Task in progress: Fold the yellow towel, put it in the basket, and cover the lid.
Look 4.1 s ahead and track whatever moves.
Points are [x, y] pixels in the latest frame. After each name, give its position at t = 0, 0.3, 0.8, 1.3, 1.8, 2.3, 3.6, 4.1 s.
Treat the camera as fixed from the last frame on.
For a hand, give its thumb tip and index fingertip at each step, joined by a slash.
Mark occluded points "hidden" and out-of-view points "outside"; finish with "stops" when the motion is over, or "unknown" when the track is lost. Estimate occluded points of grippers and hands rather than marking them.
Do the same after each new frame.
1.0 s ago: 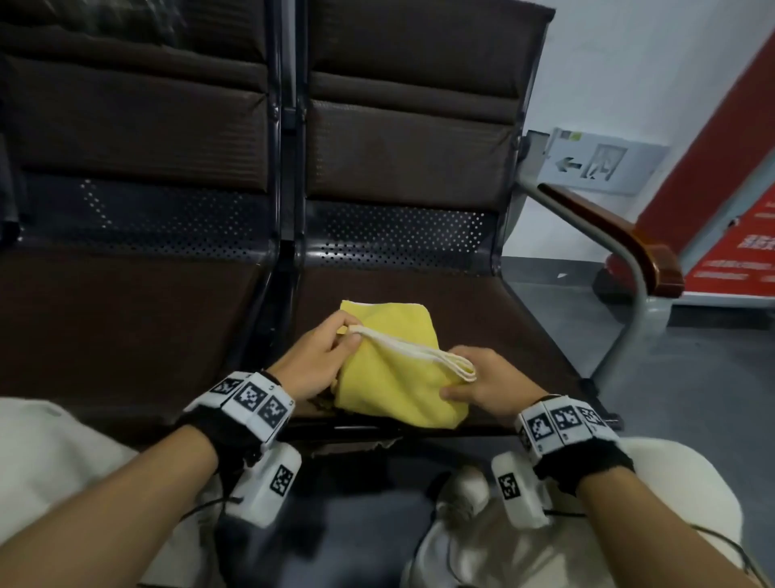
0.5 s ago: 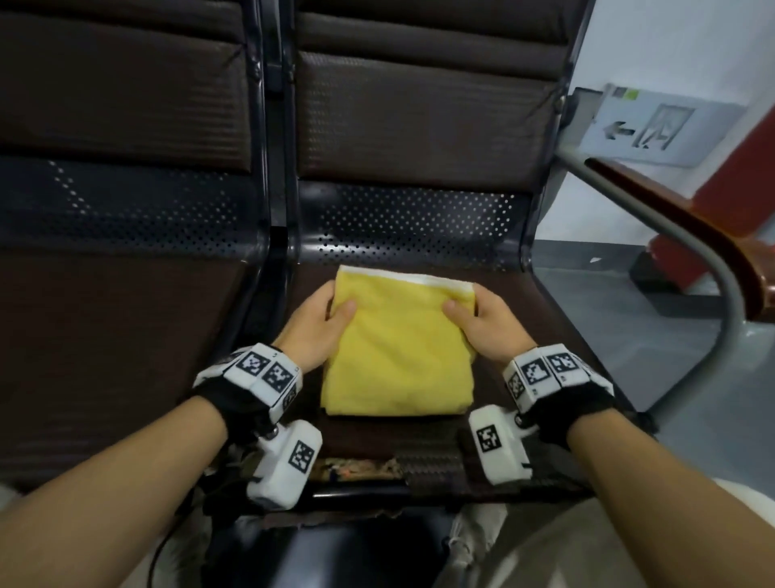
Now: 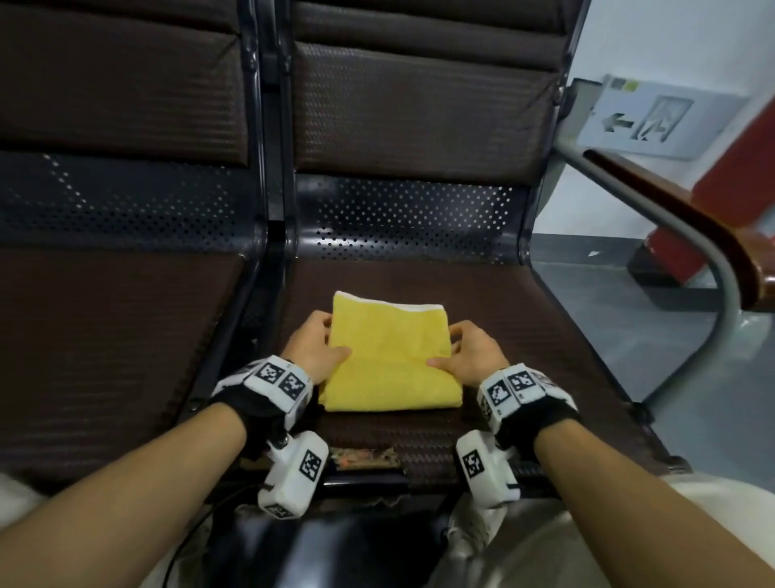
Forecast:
yellow towel: [390, 354] [391, 357] [399, 366] [395, 410] [381, 381] [434, 394] outside outside
left hand: [349, 346]/[335, 320] [359, 351]/[358, 323] [360, 395]/[366, 376] [340, 407]/[343, 395] [339, 368]/[341, 347] [466, 437]/[472, 340] outside outside
right hand: [427, 361]/[448, 333] [421, 368]/[431, 340] [445, 401]/[437, 368] [436, 452]/[452, 401] [419, 366]/[453, 378] [499, 377]/[517, 356] outside outside

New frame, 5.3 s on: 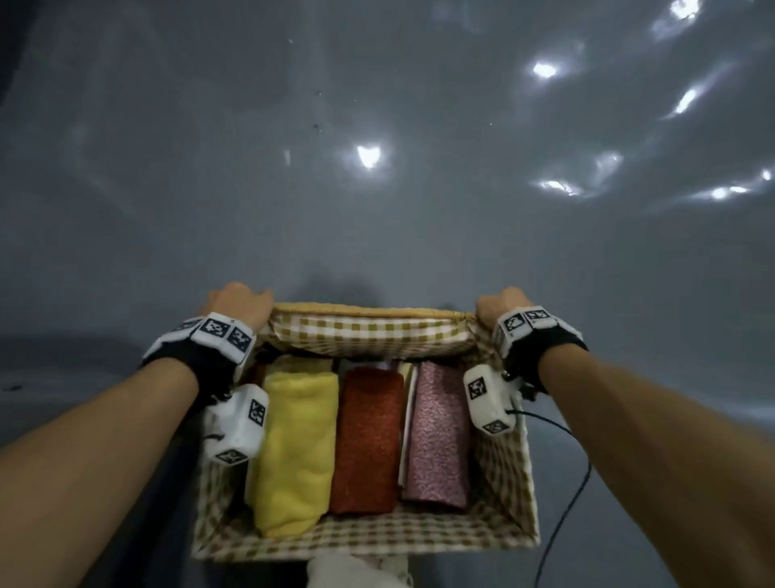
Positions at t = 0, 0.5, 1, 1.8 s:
woven wicker basket lid: [373, 312] [372, 273] [378, 192] [380, 417]
left hand: [262, 293]/[254, 319] [256, 295]/[249, 286] [208, 226]/[193, 228] [185, 452]/[208, 417]
right hand: [494, 299]/[490, 301] [489, 297]/[506, 282] [525, 215]/[539, 235] [582, 445]/[555, 426]

